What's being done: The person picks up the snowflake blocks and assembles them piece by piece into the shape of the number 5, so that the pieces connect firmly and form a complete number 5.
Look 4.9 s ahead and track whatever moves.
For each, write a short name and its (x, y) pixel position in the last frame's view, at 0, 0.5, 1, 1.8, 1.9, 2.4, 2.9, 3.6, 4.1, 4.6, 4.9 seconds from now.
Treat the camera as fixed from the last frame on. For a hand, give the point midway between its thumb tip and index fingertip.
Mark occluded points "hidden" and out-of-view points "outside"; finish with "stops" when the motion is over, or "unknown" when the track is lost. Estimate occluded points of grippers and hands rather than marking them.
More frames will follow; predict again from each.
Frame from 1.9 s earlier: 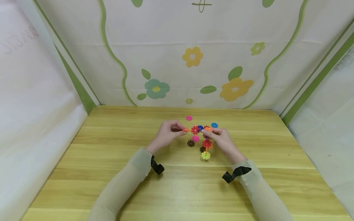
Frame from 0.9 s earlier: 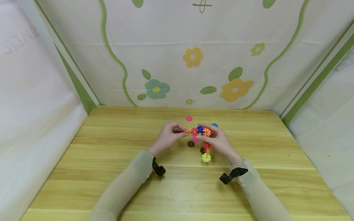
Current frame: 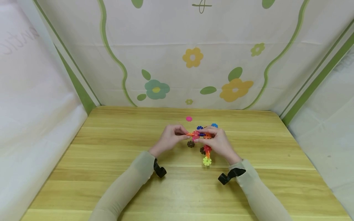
brown snowflake block: (191, 144) (191, 144) (191, 143) (190, 137) (188, 135) (186, 134) (188, 135) (188, 135) (188, 136) (185, 138) (183, 141)
left hand: (190, 137) (191, 134) (193, 145) (189, 137) (188, 135) (186, 132) (188, 133) (188, 134) (188, 135) (185, 137) (183, 141)
right hand: (196, 137) (199, 135) (203, 133) (203, 134) (203, 134) (202, 135) (200, 136) (200, 138) (199, 138) (196, 137) (194, 138)

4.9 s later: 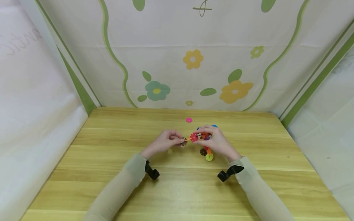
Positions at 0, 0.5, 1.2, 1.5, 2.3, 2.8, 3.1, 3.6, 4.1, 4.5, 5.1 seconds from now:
multicolored snowflake block assembly: (204, 136) (193, 130) (178, 119) (170, 121) (171, 120) (174, 124) (175, 124) (177, 123) (174, 119) stops
orange snowflake block: (189, 139) (183, 138) (170, 131) (168, 134) (170, 133) (172, 134) (172, 134) (172, 133) (171, 131) stops
brown snowflake block: (183, 142) (179, 143) (168, 137) (168, 139) (170, 139) (172, 139) (171, 139) (172, 139) (171, 135) stops
pink snowflake block: (189, 120) (189, 120) (189, 120) (189, 120) (191, 119) (185, 127) (179, 136) (178, 138) stops
left hand: (183, 142) (179, 144) (168, 139) (168, 141) (169, 141) (170, 140) (170, 139) (171, 139) (169, 136) stops
right hand: (194, 138) (186, 133) (192, 123) (193, 119) (191, 120) (186, 129) (180, 138) (178, 139) (180, 135) (196, 131) (195, 142)

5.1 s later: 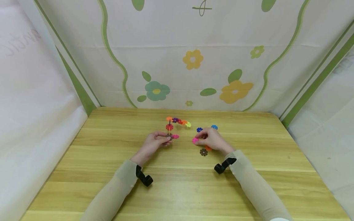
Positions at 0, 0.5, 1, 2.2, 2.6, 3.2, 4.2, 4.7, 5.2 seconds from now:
multicolored snowflake block assembly: (173, 120) (173, 121) (175, 120) (174, 121) (170, 130) (170, 147) (173, 152) stops
orange snowflake block: (169, 132) (170, 132) (171, 132) (174, 133) (176, 140) (179, 147) (184, 145) stops
brown snowflake block: (169, 137) (170, 136) (171, 137) (175, 138) (179, 144) (184, 148) (189, 142) stops
pink snowflake block: (175, 137) (176, 137) (177, 137) (180, 137) (183, 140) (185, 141) (186, 137) stops
pink snowflake block: (195, 141) (191, 137) (186, 138) (186, 135) (187, 135) (185, 136) (184, 132) stops
purple snowflake block: (207, 138) (207, 138) (207, 138) (207, 138) (207, 138) (207, 138) (207, 138) (207, 139) (198, 131)
left hand: (168, 137) (169, 137) (170, 138) (173, 139) (174, 146) (182, 136) stops
right hand: (195, 142) (191, 135) (187, 136) (186, 133) (189, 132) (187, 132) (208, 134) (208, 140) (200, 131)

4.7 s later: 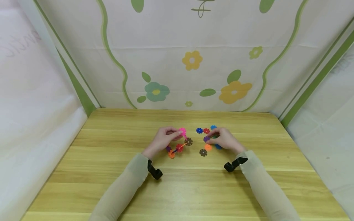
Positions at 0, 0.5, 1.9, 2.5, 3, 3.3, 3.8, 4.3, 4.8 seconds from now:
brown snowflake block: (189, 142) (188, 142) (187, 148) stops
pink snowflake block: (186, 137) (185, 137) (186, 143) stops
purple snowflake block: (207, 139) (198, 131) (187, 132) stops
dark blue snowflake block: (200, 131) (200, 131) (200, 131) (200, 131) (200, 131) (200, 131) (199, 130) (199, 131) (194, 124)
right hand: (208, 140) (200, 132) (188, 128) (185, 130) (198, 121) (201, 127) (200, 131) (200, 131) (195, 122)

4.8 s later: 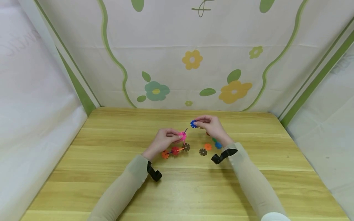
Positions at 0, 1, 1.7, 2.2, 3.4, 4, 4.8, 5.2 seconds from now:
dark blue snowflake block: (194, 124) (189, 126) (189, 127) stops
right hand: (195, 122) (189, 122) (188, 125) stops

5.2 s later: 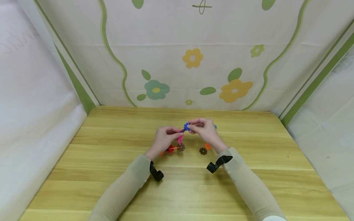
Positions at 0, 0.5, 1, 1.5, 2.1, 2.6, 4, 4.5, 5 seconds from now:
multicolored snowflake block assembly: (165, 152) (166, 152) (166, 151) (166, 151) (169, 150) (167, 153) (169, 141) (169, 141) (167, 145)
brown snowflake block: (181, 147) (183, 147) (183, 147) (182, 147) (185, 146) (184, 149) (177, 146) (177, 145) (171, 147)
dark blue snowflake block: (187, 126) (190, 125) (189, 127) (188, 127) (189, 126) (188, 128) (188, 130) (188, 128) (201, 119)
right hand: (188, 125) (192, 123) (190, 125) (189, 125) (190, 123) (189, 125) (189, 128) (188, 126) (200, 117)

